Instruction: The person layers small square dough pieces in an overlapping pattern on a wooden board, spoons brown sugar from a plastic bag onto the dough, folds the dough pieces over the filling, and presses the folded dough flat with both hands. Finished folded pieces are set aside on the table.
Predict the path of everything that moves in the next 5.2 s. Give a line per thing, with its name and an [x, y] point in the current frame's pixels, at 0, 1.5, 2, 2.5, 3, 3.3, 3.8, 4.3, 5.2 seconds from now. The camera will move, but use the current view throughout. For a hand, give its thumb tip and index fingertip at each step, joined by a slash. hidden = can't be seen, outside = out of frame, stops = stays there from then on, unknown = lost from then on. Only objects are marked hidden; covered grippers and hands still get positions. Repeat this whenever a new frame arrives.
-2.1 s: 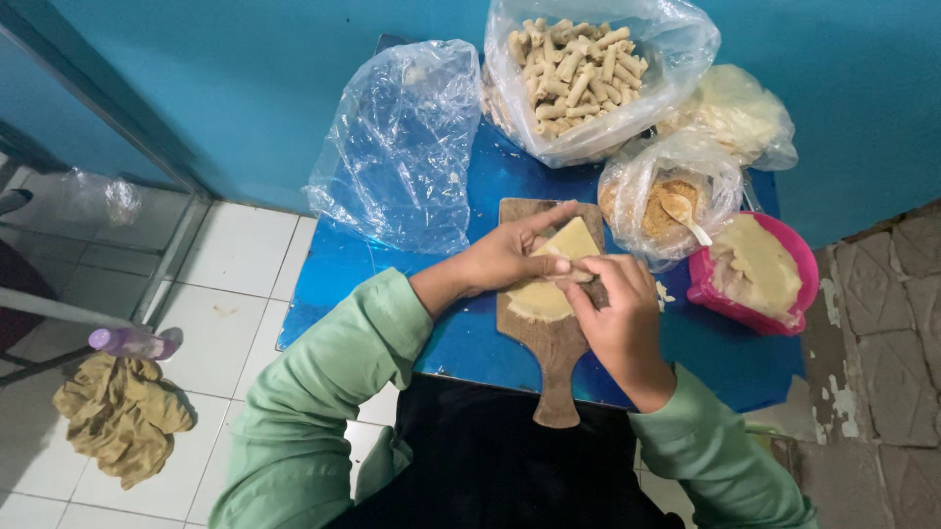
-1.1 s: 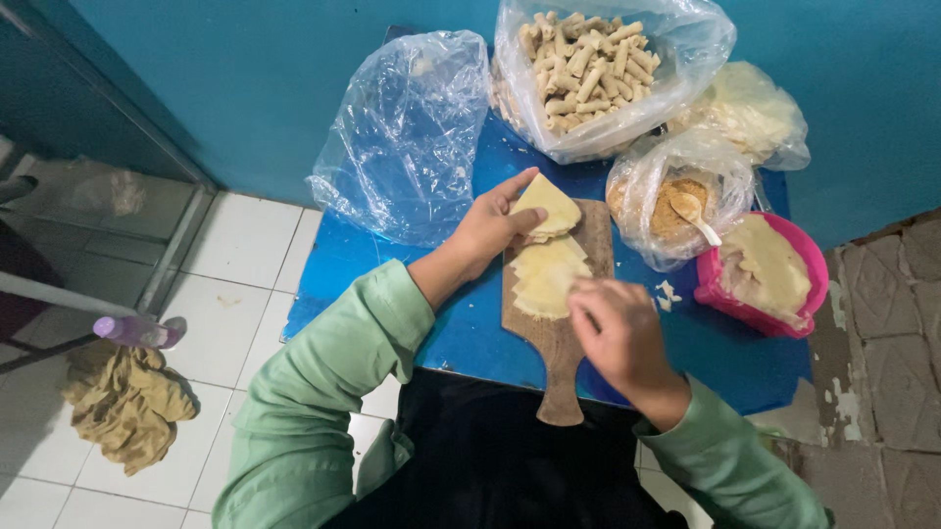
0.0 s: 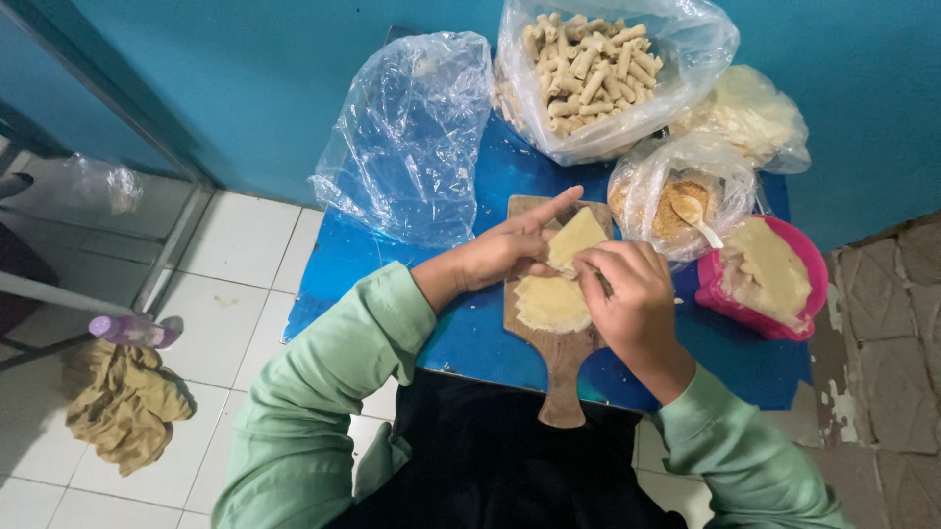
stack of triangular dough sheets: [576, 240] [567, 228] [582, 258] [580, 258] [571, 254] [539, 212] [527, 209] stops
single thin dough sheet: hidden hidden hidden hidden [615, 253] [602, 287] [551, 321] [559, 329] [559, 329]
left hand: [544, 255]/[579, 189] [551, 244]/[565, 183] [557, 284]/[592, 208] [552, 294]/[593, 210] [550, 266]/[575, 201] [533, 220]/[536, 166] [509, 215]/[506, 157] [502, 223]/[507, 165] [569, 424]/[571, 395]
right hand: [579, 267]/[580, 254] [545, 352]/[551, 334] [588, 285]/[593, 275] [578, 289]/[589, 280] [646, 262]/[631, 257] [606, 304]/[612, 299] [551, 353]/[552, 345] [676, 313]/[704, 286] [742, 336]/[740, 299]

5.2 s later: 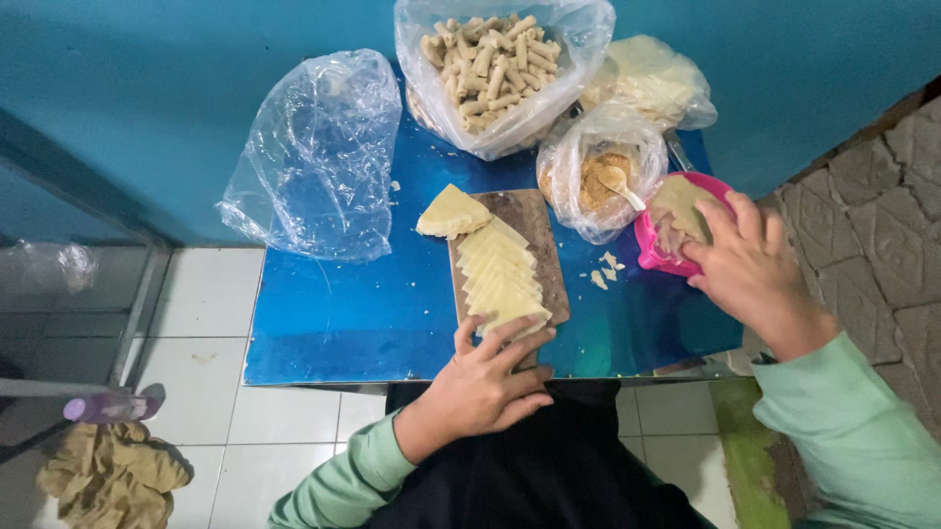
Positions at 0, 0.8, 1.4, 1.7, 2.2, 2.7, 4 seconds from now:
left hand: [548, 405]/[545, 377] [548, 397]/[540, 381] [537, 410]/[526, 400] [534, 410]/[526, 399] [530, 412]/[527, 399] [532, 412]/[532, 394] [495, 332]/[482, 280]
right hand: [698, 288]/[689, 253] [694, 285]/[695, 255] [691, 284]/[704, 261] [689, 284]/[690, 262] [693, 283]/[702, 260] [696, 287]/[724, 263] [550, 304]/[500, 291]

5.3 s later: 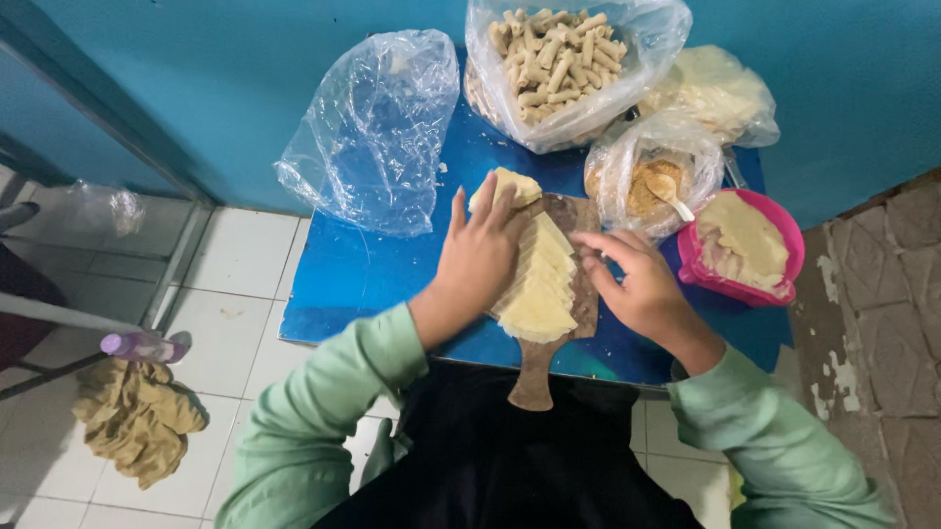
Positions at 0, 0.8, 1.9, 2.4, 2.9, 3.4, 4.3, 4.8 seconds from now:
left hand: [512, 242]/[524, 211] [521, 285]/[512, 236] [521, 287]/[514, 237] [522, 289]/[514, 238] [517, 287]/[511, 237] stops
right hand: [588, 266]/[571, 242] [566, 272]/[557, 241] [554, 259]/[536, 233] [560, 350]/[539, 306] [566, 338]/[542, 308] [555, 252]/[555, 217] [746, 303]/[761, 293] [619, 277]/[581, 249]

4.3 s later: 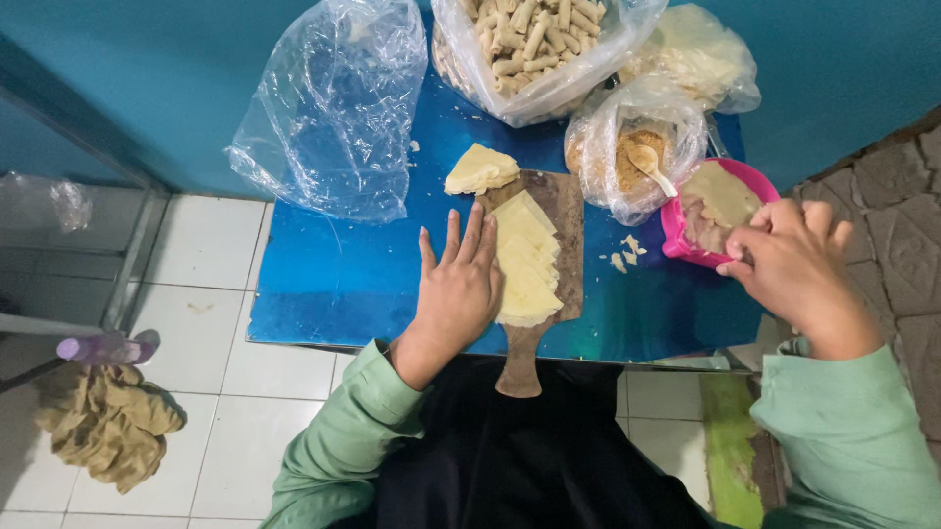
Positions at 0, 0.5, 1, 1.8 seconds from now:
right hand: [725, 271]/[739, 260] [602, 253]/[563, 226] [568, 215]/[535, 197] [576, 243]/[538, 206]

